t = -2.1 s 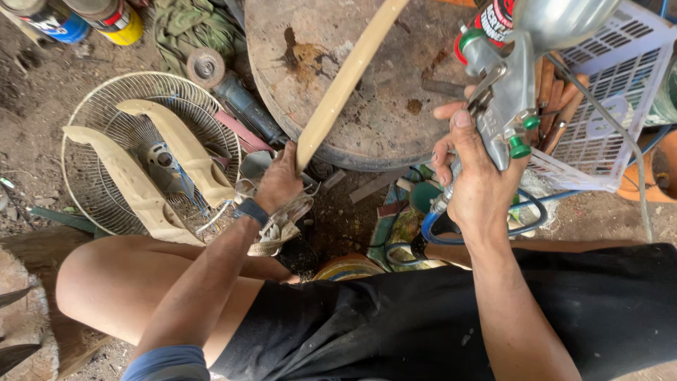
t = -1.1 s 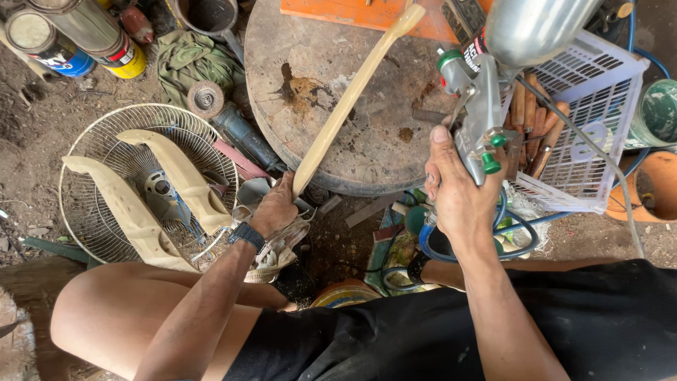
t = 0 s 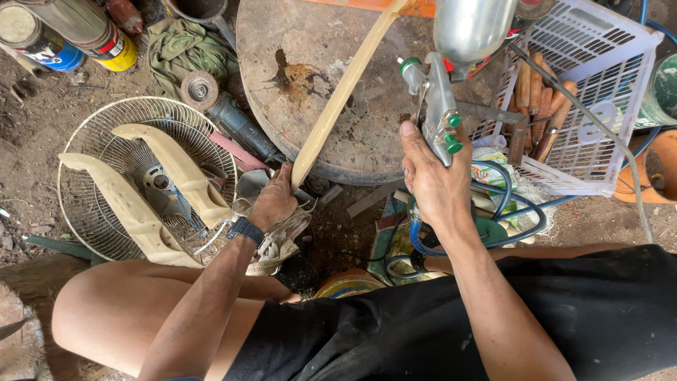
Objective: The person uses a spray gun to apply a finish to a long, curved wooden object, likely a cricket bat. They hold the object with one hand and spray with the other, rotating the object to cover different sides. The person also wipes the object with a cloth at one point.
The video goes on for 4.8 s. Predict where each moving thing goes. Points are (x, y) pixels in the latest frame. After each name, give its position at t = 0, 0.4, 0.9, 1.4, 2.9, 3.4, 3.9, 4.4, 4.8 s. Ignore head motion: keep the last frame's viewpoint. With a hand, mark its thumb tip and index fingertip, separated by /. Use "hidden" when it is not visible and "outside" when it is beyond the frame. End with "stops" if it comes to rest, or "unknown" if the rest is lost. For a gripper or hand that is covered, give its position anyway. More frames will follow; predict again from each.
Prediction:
curved wooden sheath on a knife blade: (344, 90) (345, 90) (345, 92) (334, 94) (340, 75) (339, 74) (344, 72) (348, 70) (353, 73)
metal spray gun with cup: (440, 95) (479, 83) (466, 83) (450, 101) (477, 115) (453, 121) (473, 90) (535, 50) (556, 30)
left hand: (287, 201)/(288, 163) (287, 202)/(288, 164) (289, 199)/(292, 167) (295, 195)/(285, 181) (292, 198)/(295, 190) (294, 198)/(299, 186) (297, 197)/(294, 185) (295, 199)/(297, 188) (297, 199)/(299, 190)
right hand: (403, 127)/(411, 125) (431, 110)/(438, 110) (420, 114)/(426, 111) (416, 133)/(412, 122) (434, 156)/(435, 146) (419, 163)/(420, 130) (432, 131)/(425, 122) (484, 105)/(491, 60) (490, 91)/(487, 46)

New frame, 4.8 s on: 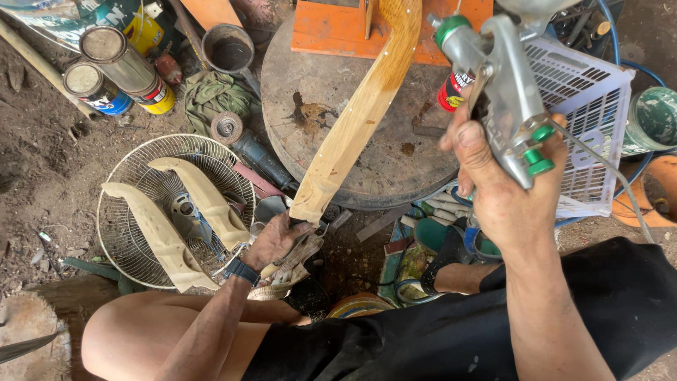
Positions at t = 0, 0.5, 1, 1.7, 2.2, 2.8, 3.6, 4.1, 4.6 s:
curved wooden sheath on a knife blade: (362, 111) (337, 85) (314, 67) (331, 68) (332, 67) (318, 70) (327, 59) (311, 66) (290, 67)
metal spray gun with cup: (513, 79) (447, 127) (422, 142) (481, 95) (451, 113) (398, 165) (438, 101) (414, 138) (399, 178)
left hand: (311, 226)/(313, 218) (311, 210)/(313, 193) (319, 199)/(323, 190) (326, 202)/(329, 192) (324, 192)/(322, 184) (320, 189)/(317, 184) (324, 188)/(321, 179) stops
right hand: (464, 127)/(464, 92) (415, 166)/(421, 139) (397, 183)/(398, 152) (437, 149)/(450, 93) (409, 158)/(415, 124) (373, 204)/(381, 184) (396, 145)/(401, 115) (386, 182)/(388, 161) (376, 216)/(378, 191)

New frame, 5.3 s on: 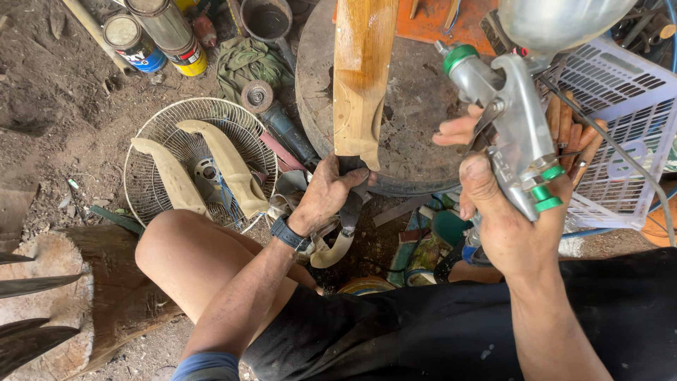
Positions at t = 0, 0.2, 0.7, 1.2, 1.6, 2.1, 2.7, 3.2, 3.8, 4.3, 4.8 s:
curved wooden sheath on a knife blade: (363, 48) (364, 50) (361, 54) (383, 65) (382, 70) (369, 75) (378, 81) (367, 82) (353, 79) (358, 78) (375, 76)
metal spray gun with cup: (520, 111) (496, 121) (470, 153) (455, 150) (488, 141) (480, 139) (491, 138) (472, 168) (446, 193) (443, 186) (456, 174)
left hand: (365, 172)/(367, 162) (367, 171)/(370, 164) (365, 167)/(370, 167) (368, 173)/(370, 170) (364, 185)/(361, 167) (349, 208)/(354, 191) (317, 158)/(362, 186) (316, 151)/(358, 178) (312, 141)/(352, 166) (317, 144)/(353, 165) (328, 151)/(356, 166)
right hand: (474, 166)/(478, 122) (456, 165)/(457, 135) (441, 190)/(442, 170) (427, 190)/(432, 156) (451, 180)/(449, 142) (447, 175)/(447, 143) (451, 175)/(456, 151) (438, 205)/(442, 185) (422, 227)/(425, 205) (415, 219)/(424, 200) (422, 211)/(428, 175)

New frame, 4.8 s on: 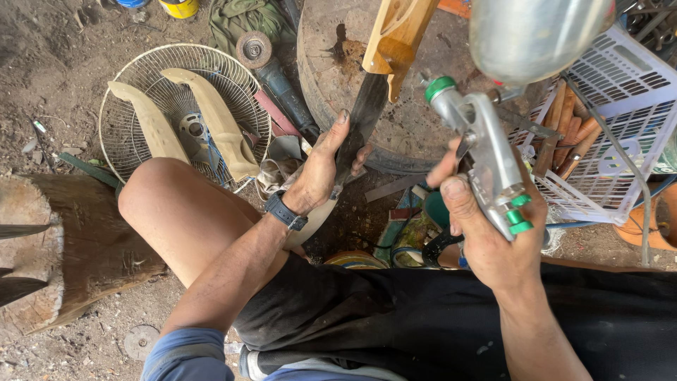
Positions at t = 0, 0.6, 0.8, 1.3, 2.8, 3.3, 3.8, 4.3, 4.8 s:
curved wooden sheath on a knife blade: (399, 34) (396, 35) (391, 33) outside (408, 5) outside (409, 1) (404, 2) outside
metal spray gun with cup: (490, 143) (463, 151) (456, 157) (503, 114) (476, 137) (586, 99) (540, 109) (527, 149) (577, 113)
left hand: (339, 113)/(365, 134) (340, 113)/(372, 136) (339, 111)/(365, 133) (341, 116)/(366, 139) (345, 121)/(358, 131) (336, 118)/(365, 134) (340, 115)/(378, 151) (337, 114)/(377, 149) (340, 119)/(372, 142)
right hand: (448, 180)/(456, 143) (431, 189)/(440, 166) (426, 193)/(428, 169) (459, 155)/(463, 134) (446, 177)/(449, 139) (519, 144)/(524, 101) (491, 149)/(489, 130) (490, 188)/(487, 148) (519, 155)/(516, 114)

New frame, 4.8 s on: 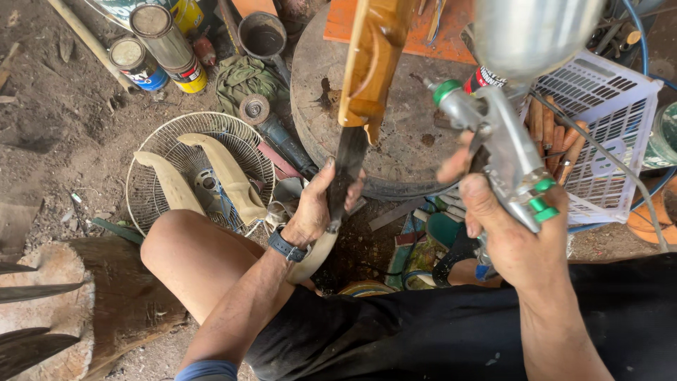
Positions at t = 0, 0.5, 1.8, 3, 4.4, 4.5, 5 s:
curved wooden sheath on a knife blade: (376, 53) (371, 52) (362, 66) (380, 26) outside outside outside
metal spray gun with cup: (510, 135) (574, 98) (432, 203) (431, 223) (579, 97) (624, 80) (601, 100)
left hand: (328, 159)/(361, 176) (344, 165)/(341, 168) (343, 163)/(337, 165) (352, 162)/(350, 161) (353, 172)/(347, 168) (354, 172)/(347, 169) (358, 176)/(352, 172)
right hand: (468, 176)/(465, 141) (505, 148)/(514, 109) (410, 236)/(410, 199) (409, 253)/(409, 221) (518, 140)/(518, 110) (554, 133)/(551, 90) (543, 149)/(536, 122)

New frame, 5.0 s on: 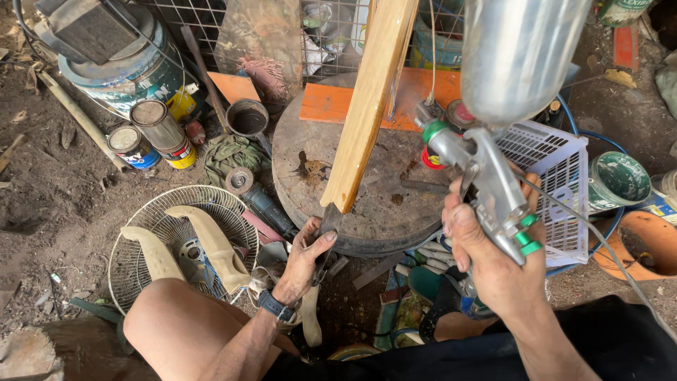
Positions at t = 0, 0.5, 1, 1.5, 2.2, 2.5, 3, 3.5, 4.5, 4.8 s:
curved wooden sheath on a knife blade: (370, 93) (359, 96) (378, 76) (392, 82) (413, 117) (418, 122) (386, 122) (396, 116) (399, 121) (404, 119)
metal spray gun with cup: (492, 171) (446, 220) (523, 138) (558, 125) (633, 122) (651, 121) (648, 122) (645, 98) (659, 91) (609, 101)
left hand: (333, 235)/(329, 232) (332, 232)/(326, 229) (336, 236)/(333, 230) (346, 244)/(344, 238) (351, 248)/(345, 251) (352, 252)/(349, 251) (352, 250)/(356, 256) stops
right hand: (459, 208)/(455, 187) (427, 256)/(417, 228) (488, 172)/(474, 159) (514, 156)/(503, 143) (569, 148)/(568, 124) (582, 144)/(590, 114) (581, 150)/(586, 126) (578, 129)/(577, 108) (595, 126)/(599, 100) (555, 131)/(549, 121)

